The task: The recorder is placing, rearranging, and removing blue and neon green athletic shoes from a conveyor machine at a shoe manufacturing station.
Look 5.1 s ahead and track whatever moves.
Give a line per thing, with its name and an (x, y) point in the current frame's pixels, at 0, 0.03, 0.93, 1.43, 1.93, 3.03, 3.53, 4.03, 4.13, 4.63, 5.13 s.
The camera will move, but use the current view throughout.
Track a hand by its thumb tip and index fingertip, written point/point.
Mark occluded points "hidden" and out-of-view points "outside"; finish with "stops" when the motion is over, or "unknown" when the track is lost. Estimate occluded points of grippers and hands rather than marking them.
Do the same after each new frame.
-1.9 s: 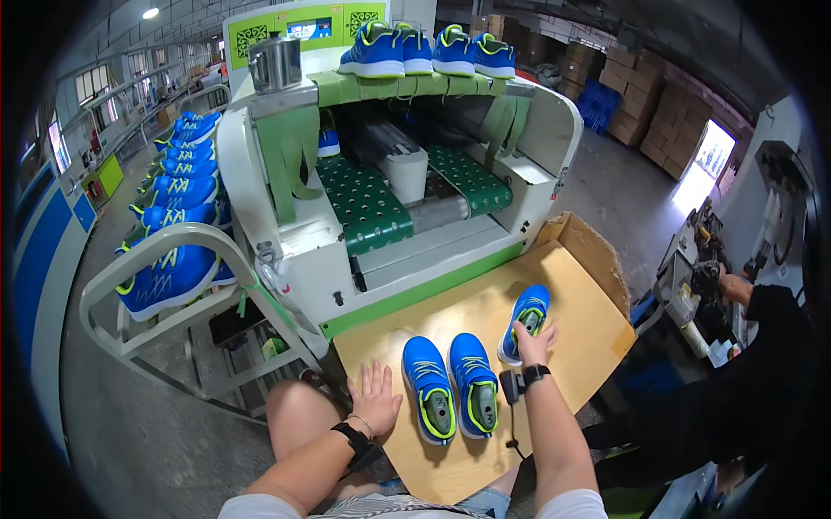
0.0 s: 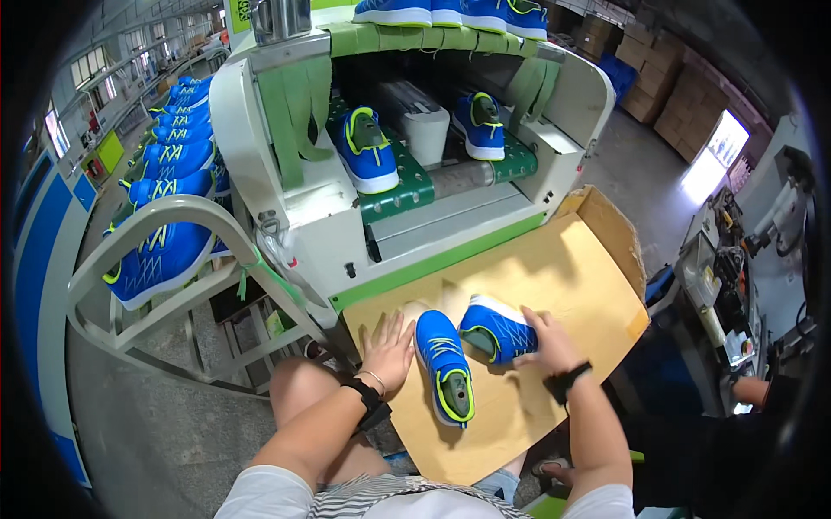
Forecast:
blue and neon green sneaker: (444, 366) (444, 366) (444, 366) (444, 366) (495, 338) (495, 124) stops
blue and neon green sneaker: (500, 330) (503, 331) (559, 371) (477, 329) (397, 184) (370, 142) stops
blue and neon green sneaker: hidden hidden hidden hidden hidden (449, 277) (471, 303) (476, 310) (482, 314) (478, 356) (472, 356)
left hand: (412, 349)/(411, 322) (411, 347)/(411, 320) (407, 344)/(406, 318) (431, 335)/(474, 322) (377, 200)/(424, 202) (413, 363)/(381, 323) (415, 364)/(386, 326) (413, 364)/(388, 325) stops
right hand: (520, 348)/(530, 303) (527, 364)/(539, 320) (540, 361)/(586, 353) (491, 393)/(541, 349) (526, 354)/(538, 330) (425, 406)/(421, 388) (422, 349)/(436, 311) (412, 346)/(456, 302) (424, 349)/(482, 307) (478, 401)/(504, 354) (473, 390)/(500, 361)

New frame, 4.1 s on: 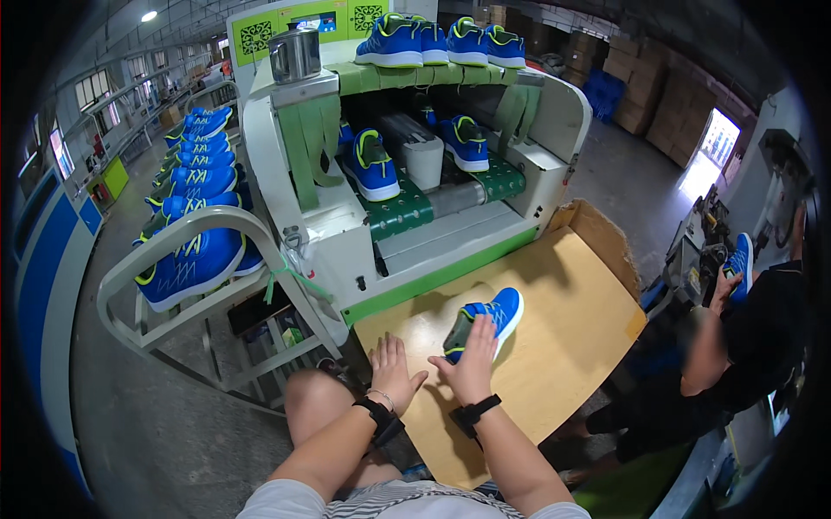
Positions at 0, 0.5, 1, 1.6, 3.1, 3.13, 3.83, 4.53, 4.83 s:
blue and neon green sneaker: (484, 326) (483, 365) (477, 366) (477, 367) (461, 381) stops
blue and neon green sneaker: hidden hidden hidden (632, 262) (579, 242) (575, 241) (530, 347) (495, 375) (493, 375)
right hand: (432, 359)/(483, 317) (486, 405)/(507, 360) (479, 396)/(504, 367) (481, 395)/(503, 368) (553, 250)/(564, 247) (555, 253)/(568, 248) (537, 387)/(566, 356) (499, 398)/(517, 375) (490, 406)/(508, 382)

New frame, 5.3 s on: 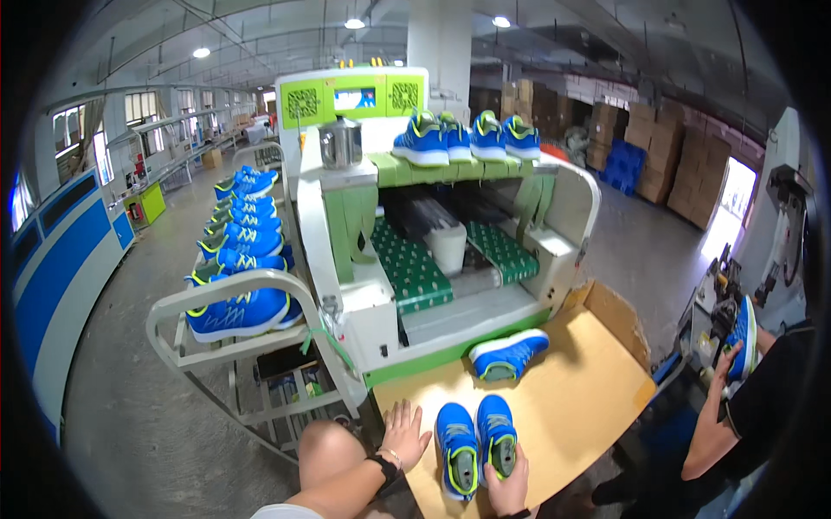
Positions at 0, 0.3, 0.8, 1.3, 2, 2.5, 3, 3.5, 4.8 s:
blue and neon green sneaker: (497, 439) (496, 439) (499, 442) (499, 442) (500, 439) (497, 436) (512, 238) (474, 221) (474, 221)
blue and neon green sneaker: (509, 356) (509, 356) (509, 356) (480, 361) (425, 334) (380, 219) stops
blue and neon green sneaker: hidden hidden hidden hidden hidden hidden hidden (589, 341) (546, 412)
left hand: (428, 434)/(417, 409) (428, 435)/(417, 410) (430, 437)/(417, 411) (437, 431)/(424, 407) (412, 334)/(457, 342) (418, 307)/(443, 316) unknown
right hand: (485, 470)/(516, 448) (506, 465)/(517, 449) (524, 366)/(524, 376) (519, 358)/(533, 360) (490, 479)/(518, 449) (495, 472)/(522, 451) (524, 260)/(543, 244) (479, 436)/(481, 416) (549, 435)/(555, 424)

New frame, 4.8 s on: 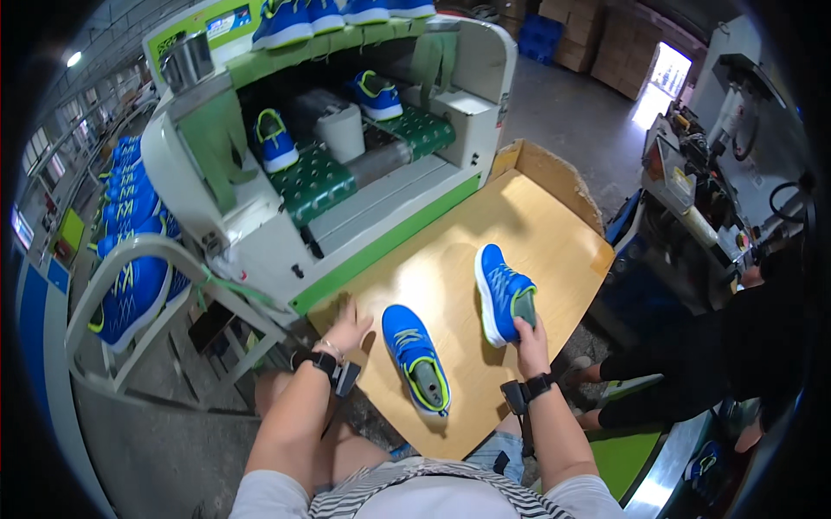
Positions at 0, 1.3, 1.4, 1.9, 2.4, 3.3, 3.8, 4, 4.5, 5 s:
blue and neon green sneaker: (415, 359) (417, 369) (418, 372) (411, 360) (470, 223) (378, 85) stops
blue and neon green sneaker: (504, 295) (331, 275) (335, 282) (313, 195) (290, 172) (277, 135) stops
blue and neon green sneaker: hidden hidden hidden (383, 259) (383, 259) (437, 322) (398, 334) (384, 319) (387, 318) (378, 308)
blue and neon green sneaker: hidden hidden hidden hidden hidden hidden hidden hidden (510, 222) (460, 224)
left hand: (370, 322)/(351, 294) (349, 312)/(377, 276) (353, 317)/(379, 280) (308, 204)/(365, 191) (309, 202)/(349, 197) (393, 346)/(370, 306) (362, 313)/(355, 299) (362, 320)/(355, 306) (400, 344)/(372, 306) (397, 343)/(372, 309)
right hand: (514, 318)/(517, 303) (425, 405)/(439, 358) (425, 405)/(438, 358) (423, 402)/(440, 357) (498, 261)/(511, 226) (430, 312)/(439, 310) (400, 352)/(426, 308) (386, 354)/(401, 309) (423, 358)/(416, 335) (421, 268)/(457, 225)

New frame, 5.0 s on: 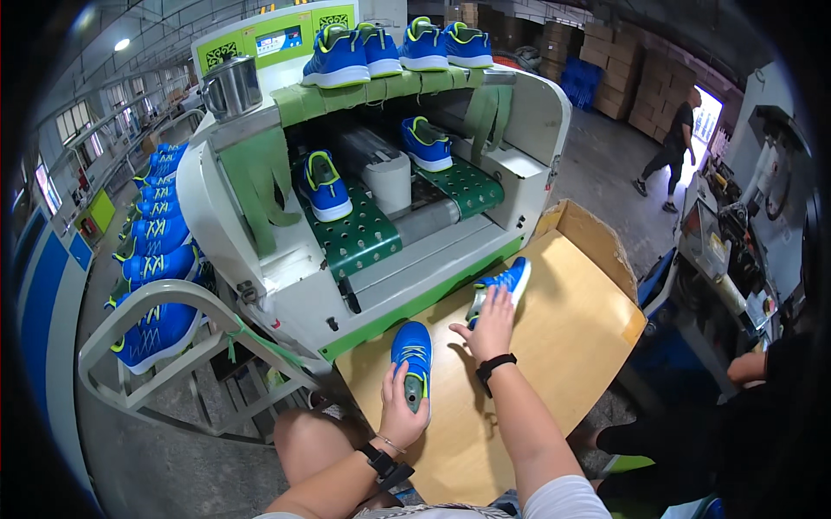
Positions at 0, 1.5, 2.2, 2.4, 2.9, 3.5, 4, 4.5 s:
blue and neon green sneaker: (412, 368) (402, 381) (400, 379) (401, 379) (399, 373) (393, 373) stops
blue and neon green sneaker: (501, 289) (442, 375) (439, 372) (439, 372) (442, 372) (439, 373) (436, 374) (435, 346)
blue and neon green sneaker: hidden hidden hidden hidden (531, 296) (486, 317) (529, 357) (538, 315)
left hand: (423, 398)/(403, 363) (408, 396)/(381, 362) (398, 390)/(373, 358) (398, 390)/(373, 358) (413, 397)/(384, 364) (423, 399)/(388, 368) (462, 419)/(426, 378) (428, 337)/(421, 305)
right hand: (456, 325)/(496, 286) (426, 411)/(458, 376) (423, 411)/(456, 375) (424, 412)/(458, 375) (429, 417)/(461, 378) (449, 334)/(453, 307) (519, 396)/(544, 376) (551, 325)/(552, 306)

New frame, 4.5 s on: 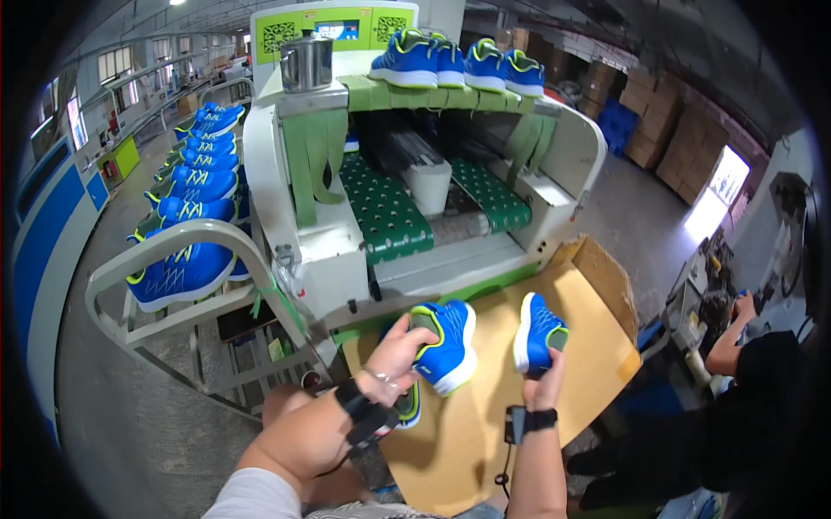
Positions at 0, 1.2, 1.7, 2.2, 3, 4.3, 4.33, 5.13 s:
blue and neon green sneaker: (408, 404) (392, 366) (395, 367) (392, 366) (400, 369) (369, 196) stops
blue and neon green sneaker: (444, 344) (362, 185) stops
blue and neon green sneaker: (539, 335) (454, 168) stops
blue and neon green sneaker: hidden (654, 298) (654, 298) (502, 303) (457, 368) (470, 174) stops
left hand: (437, 336)/(433, 306) (421, 403)/(403, 366) (420, 402)/(381, 366) (419, 404)/(381, 368) (423, 393)/(398, 349) (412, 414)/(395, 378) stops
right hand: (549, 346)/(552, 330) (431, 470)/(445, 432) (436, 424)/(441, 405) (480, 326)/(492, 322) (459, 401)/(488, 368) (398, 471)/(403, 422) (398, 470)/(403, 422) (406, 446)/(407, 420)

